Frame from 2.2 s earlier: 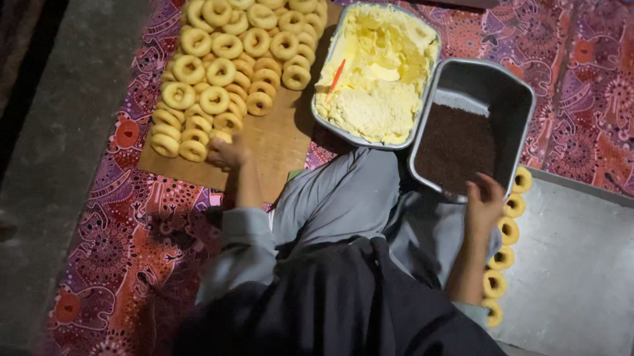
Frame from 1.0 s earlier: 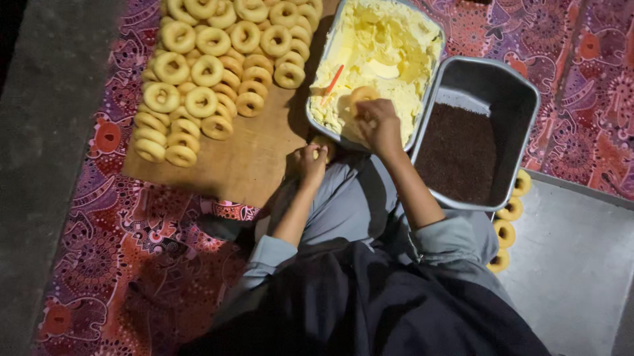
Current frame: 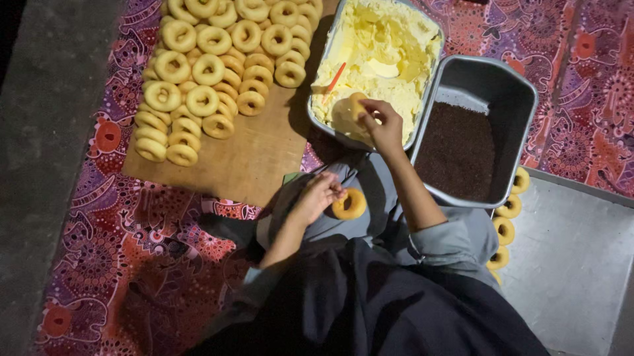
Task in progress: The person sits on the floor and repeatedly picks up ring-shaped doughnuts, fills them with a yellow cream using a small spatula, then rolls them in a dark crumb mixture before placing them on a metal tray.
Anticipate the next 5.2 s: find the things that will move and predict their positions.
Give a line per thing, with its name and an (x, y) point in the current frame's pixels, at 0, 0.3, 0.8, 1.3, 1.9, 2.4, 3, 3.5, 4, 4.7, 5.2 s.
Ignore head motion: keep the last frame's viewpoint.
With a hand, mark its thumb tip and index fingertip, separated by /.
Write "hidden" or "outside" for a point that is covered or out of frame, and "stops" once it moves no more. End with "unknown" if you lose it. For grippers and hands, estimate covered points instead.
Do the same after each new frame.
ring doughnut: (359, 107) (385, 109) (326, 142) (320, 147) (350, 130) (375, 156) (473, 183) (470, 166) (554, 204) (545, 190) (536, 191)
ring doughnut: (349, 204) (342, 196) hidden hidden (323, 160) (366, 177) (454, 164) (472, 179) hidden hidden hidden
ring doughnut: (254, 90) (254, 90) (254, 90) (254, 90) (254, 90) (254, 90) (254, 90) (254, 90) (254, 90) (254, 90) (312, 133)
left hand: (333, 176)/(337, 179) (350, 197)/(335, 188) (300, 139)/(322, 132) (299, 147)/(315, 140) (305, 151)/(318, 143) (357, 165)/(369, 159) (453, 172)/(448, 169) (453, 161)/(465, 158) (437, 168)/(440, 158) (254, 141)/(234, 135) (255, 106)/(248, 110)
right hand: (363, 116)/(363, 103) (403, 113)/(391, 97) (335, 164)/(333, 152) (336, 161)/(329, 150) (347, 155)/(344, 141) (390, 179)/(388, 169) (501, 189)/(497, 176) (514, 174)/(540, 164) (567, 203)/(565, 203) (547, 173)/(568, 177) (429, 154)/(429, 150)

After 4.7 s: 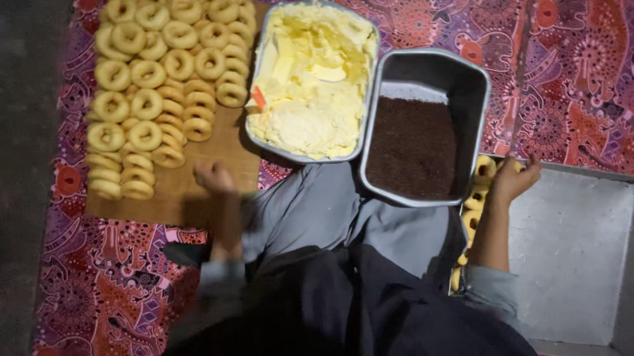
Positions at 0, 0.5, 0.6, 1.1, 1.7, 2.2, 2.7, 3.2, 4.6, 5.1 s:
ring doughnut: (200, 116) (264, 147) (277, 154) (343, 186) (363, 207) (373, 215) (333, 217) (291, 130) (303, 167) (359, 170)
ring doughnut: (198, 130) (210, 129) (234, 145) (295, 193) (315, 206) (335, 196) (318, 207) (276, 176) (293, 164) (342, 177)
left hand: (215, 161)/(194, 159) (208, 128)/(203, 132) (230, 143)/(234, 138) (285, 193)/(290, 187) (298, 204)/(315, 195) (316, 192)/(339, 187) (304, 201)/(324, 197) (254, 170)/(270, 164) (280, 170)/(289, 158) (328, 173)/(342, 167)
right hand: (512, 151)/(535, 152) (377, 152)/(377, 148) (347, 163)/(346, 154) (340, 191)/(329, 176) (371, 219)/(358, 205) (375, 231)/(374, 210) (333, 244)/(333, 224) (289, 149)/(282, 137) (297, 187)/(306, 170) (364, 189)/(365, 172)

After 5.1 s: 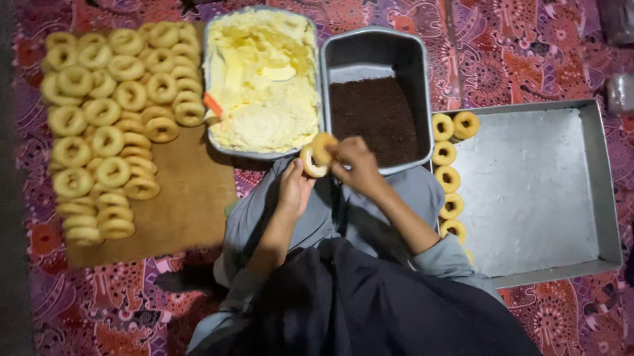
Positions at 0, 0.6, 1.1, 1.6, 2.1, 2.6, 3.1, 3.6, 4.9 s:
ring doughnut: (325, 148) (403, 131) (395, 131) (478, 152) (466, 149) stops
ring doughnut: (313, 161) (370, 134) (382, 134) hidden hidden hidden hidden hidden hidden
ring doughnut: (142, 176) (142, 176) (142, 176) (142, 176) (181, 175) (223, 174) (266, 172) (238, 139) (312, 131)
ring doughnut: (142, 189) (142, 189) (142, 189) (142, 189) (142, 189) (152, 189) (260, 195) (250, 166) (289, 164)
pale ring doughnut: (113, 172) (113, 172) (113, 172) (113, 172) (113, 172) (110, 188) (157, 215) stops
left hand: (298, 159)/(311, 152) (368, 133)/(370, 133) (371, 129)/(381, 128) (326, 199)/(325, 181) (169, 165)/(133, 173) (149, 190)/(137, 194) (240, 187)/(243, 186) (225, 166)/(243, 157) (271, 169)/(282, 157)
right hand: (334, 165)/(331, 149) (414, 129)/(411, 121) (410, 131)/(406, 122) (485, 152)/(485, 154) (481, 139)/(495, 143) (358, 133)/(359, 126) (264, 187)/(265, 167) (243, 152)/(234, 142) (321, 138)/(322, 126)

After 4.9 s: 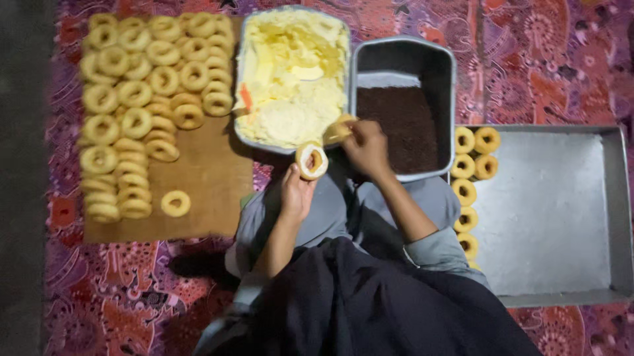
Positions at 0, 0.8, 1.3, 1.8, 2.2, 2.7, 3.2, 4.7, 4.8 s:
ring doughnut: (340, 130) (411, 131) (481, 165) (486, 189) stops
ring doughnut: (311, 161) (383, 148) hidden hidden hidden hidden hidden hidden hidden
pale ring doughnut: (175, 204) (175, 204) (175, 204) (175, 204) (169, 197) (247, 190) (275, 191) (327, 166) (355, 164)
ring doughnut: (135, 209) (135, 209) (135, 209) (135, 209) (135, 209) (215, 191) (290, 174) (339, 154) (390, 144)
left hand: (294, 164)/(305, 154) (378, 138)/(389, 135) (407, 144)/(400, 127) (222, 187)/(224, 186) (173, 194)/(158, 196) (235, 197)/(229, 184) (261, 179)/(276, 173) (317, 165)/(328, 158) (343, 161)/(351, 159)
right hand: (347, 138)/(349, 126) (412, 145)/(416, 133) (487, 169)/(483, 167) (483, 183)/(495, 193) (489, 173)/(511, 175) (319, 179)/(318, 163) (283, 183)/(286, 169) (348, 168)/(345, 156) (389, 149)/(392, 140)

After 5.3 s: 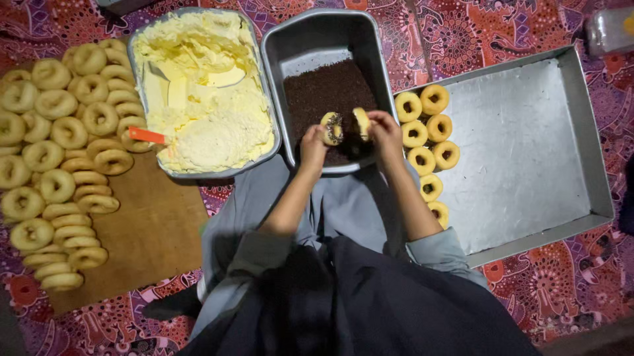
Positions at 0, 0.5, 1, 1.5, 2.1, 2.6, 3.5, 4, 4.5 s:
pale ring doughnut: (332, 129) (366, 125) hidden hidden hidden hidden hidden hidden hidden
ring doughnut: (361, 124) (380, 123) (457, 181) (449, 180) stops
ring doughnut: (99, 204) (99, 204) (99, 204) (92, 192) (233, 197) (186, 150) (179, 169) (180, 197) (338, 116)
ring doughnut: (93, 191) (93, 191) (93, 191) (93, 191) (244, 221) (211, 198) (205, 196) (215, 198) (307, 117)
left hand: (323, 126)/(330, 127) (344, 126)/(341, 119) (209, 192)/(202, 190) (108, 178)/(92, 192) (240, 210)/(235, 199) (192, 199)/(202, 189) (184, 202)/(195, 183) (198, 196)/(211, 176) (302, 120)/(302, 118)
right hand: (370, 124)/(367, 112) (392, 122)/(394, 119) (461, 178)/(459, 176) (442, 157)/(464, 155) (235, 187)/(238, 176) (204, 156)/(196, 149) (199, 174)/(194, 164) (216, 191)/(205, 181) (339, 130)/(342, 121)

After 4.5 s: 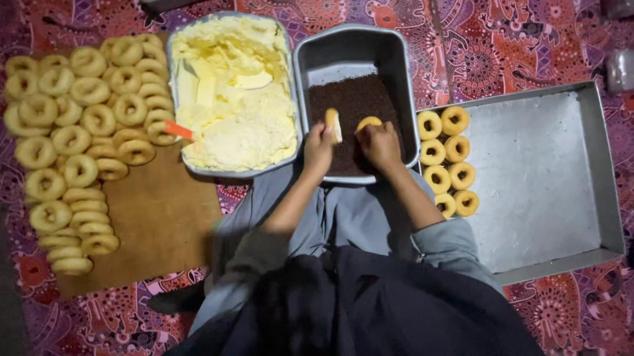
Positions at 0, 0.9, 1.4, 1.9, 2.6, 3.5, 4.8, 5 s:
ring doughnut: (369, 127) (382, 128) (487, 221) (464, 224) hidden (461, 229) stops
ring doughnut: (333, 126) (367, 137) hidden hidden hidden hidden hidden hidden
pale ring doughnut: (51, 216) (51, 216) (51, 216) (51, 216) (31, 208) (217, 212) (251, 189) (297, 176)
pale ring doughnut: (80, 170) (80, 170) (80, 170) (80, 170) hidden (233, 175) (268, 158) (335, 138)
left hand: (328, 128)/(327, 126) (354, 132)/(362, 128) (297, 169)/(294, 159) (153, 191)/(124, 196) (44, 201)/(24, 225) (199, 201)/(213, 194) (237, 186)/(250, 174) (283, 172)/(297, 163)
right hand: (364, 140)/(367, 132) (386, 127)/(383, 118) (490, 216)/(490, 215) (466, 218)/(472, 233) (441, 176)/(455, 178) (218, 207)/(205, 196) (257, 188)/(251, 178) (326, 158)/(328, 147)

